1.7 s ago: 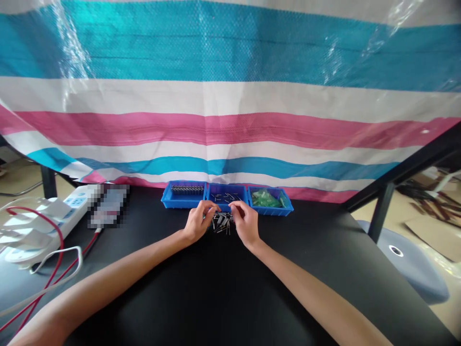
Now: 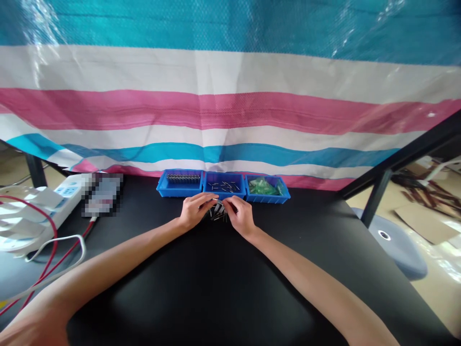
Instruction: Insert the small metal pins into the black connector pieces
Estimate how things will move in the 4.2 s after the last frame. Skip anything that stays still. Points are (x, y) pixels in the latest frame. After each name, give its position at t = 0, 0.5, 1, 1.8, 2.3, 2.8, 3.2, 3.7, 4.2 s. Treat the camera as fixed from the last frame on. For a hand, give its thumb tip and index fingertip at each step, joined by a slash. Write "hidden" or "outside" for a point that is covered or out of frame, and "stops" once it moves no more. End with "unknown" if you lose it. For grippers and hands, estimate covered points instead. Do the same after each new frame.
right hand: (224, 202)/(222, 205) (223, 202)/(223, 209) (224, 202)/(223, 207) (220, 208)/(218, 209) (224, 205)/(222, 210) (223, 203)/(226, 214) (226, 204)/(221, 199) (222, 207)/(218, 205) (222, 207)/(221, 213)

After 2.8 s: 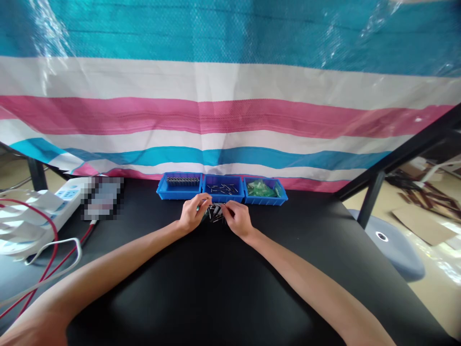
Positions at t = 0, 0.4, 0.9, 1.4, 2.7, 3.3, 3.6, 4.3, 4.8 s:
small metal pin: hidden hidden hidden hidden (228, 200) (221, 206) stops
right hand: (222, 205)/(225, 215) (225, 206)/(220, 201) (221, 209)/(218, 207) (222, 209)/(220, 214) (228, 198)/(225, 205) (222, 206)/(222, 209) (223, 205)/(221, 209) (224, 204)/(221, 203) (225, 204)/(223, 200)

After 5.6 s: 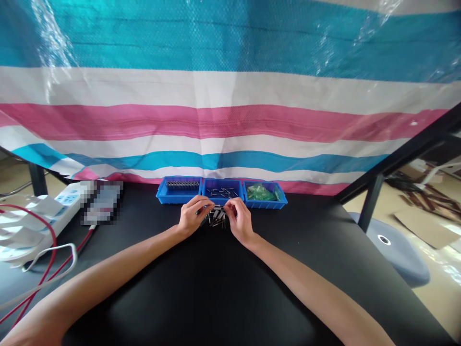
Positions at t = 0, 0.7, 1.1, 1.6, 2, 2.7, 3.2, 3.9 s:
right hand: (227, 206)/(225, 208) (228, 205)/(226, 211) (227, 206)/(226, 213) (226, 207)/(222, 207) (226, 207)/(222, 208) (219, 213)/(218, 215) (223, 208)/(220, 209) (222, 209)/(220, 214)

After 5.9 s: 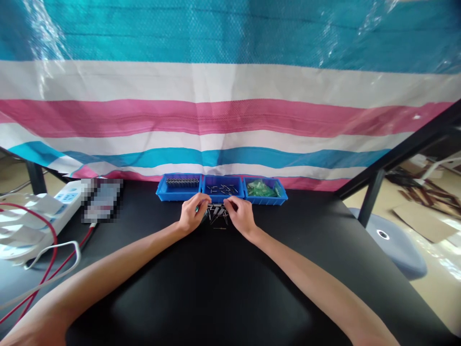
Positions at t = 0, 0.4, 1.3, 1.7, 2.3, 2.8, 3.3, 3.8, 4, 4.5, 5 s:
left hand: (207, 201)/(211, 202) (207, 202)/(211, 202) (206, 201)/(211, 202) (210, 202)/(214, 199) (216, 206)/(218, 205) (208, 203)/(213, 202) (206, 201)/(209, 202) (209, 202)/(213, 196) (211, 204)/(213, 198) (215, 205)/(217, 203) (215, 207)/(217, 203)
right hand: (225, 200)/(225, 208) (230, 222)/(232, 222) (237, 225)/(239, 226) (224, 211)/(225, 212) (224, 205)/(222, 208) (222, 206)/(221, 214) (223, 206)/(221, 213) (223, 207)/(220, 210) (220, 209)/(216, 205) (225, 206)/(222, 210) (219, 209)/(217, 213)

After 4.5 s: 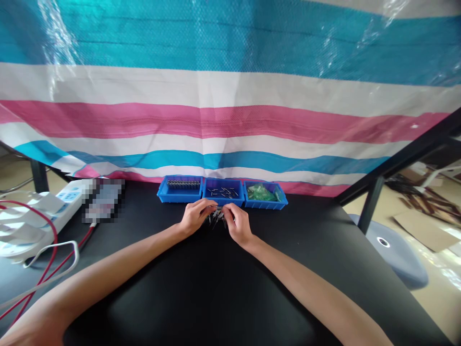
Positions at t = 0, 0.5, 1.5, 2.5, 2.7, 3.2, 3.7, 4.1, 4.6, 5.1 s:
small black connector piece: (218, 207) (215, 207) (214, 204) (208, 202) (207, 203) (214, 204) (215, 207) stops
small metal pin: hidden hidden hidden hidden (230, 210) (221, 206) stops
left hand: (215, 208)/(217, 205) (215, 209)/(218, 206) (210, 206)/(214, 200) (207, 203)/(207, 198) (208, 204)/(207, 198) (213, 205)/(215, 200) (217, 210)/(219, 204) stops
right hand: (225, 209)/(222, 213) (219, 212)/(217, 216) (223, 211)/(218, 206) (232, 207)/(233, 210) (233, 213)/(234, 214) (223, 209)/(221, 205) (224, 210)/(222, 205) (225, 208)/(223, 205) (224, 208)/(223, 210) (224, 209)/(222, 206)

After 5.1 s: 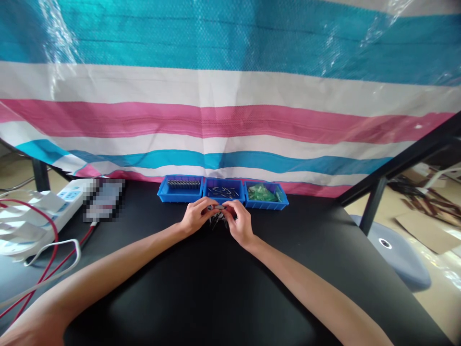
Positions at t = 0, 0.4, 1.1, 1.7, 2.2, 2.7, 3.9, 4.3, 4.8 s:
small black connector piece: (218, 207) (217, 208) (216, 206) (218, 206) (216, 208) (216, 206) (216, 208) (217, 204) (193, 181)
left hand: (218, 210)/(217, 205) (218, 211)/(217, 207) (215, 209)/(218, 203) (213, 208)/(219, 202) (216, 209)/(216, 204) (216, 209)/(218, 202) (216, 211)/(217, 203) (215, 205)/(217, 200) (198, 184)/(199, 182)
right hand: (224, 209)/(222, 206) (224, 208)/(222, 211) (223, 209)/(223, 216) (224, 210)/(221, 206) (222, 210)/(219, 208) stops

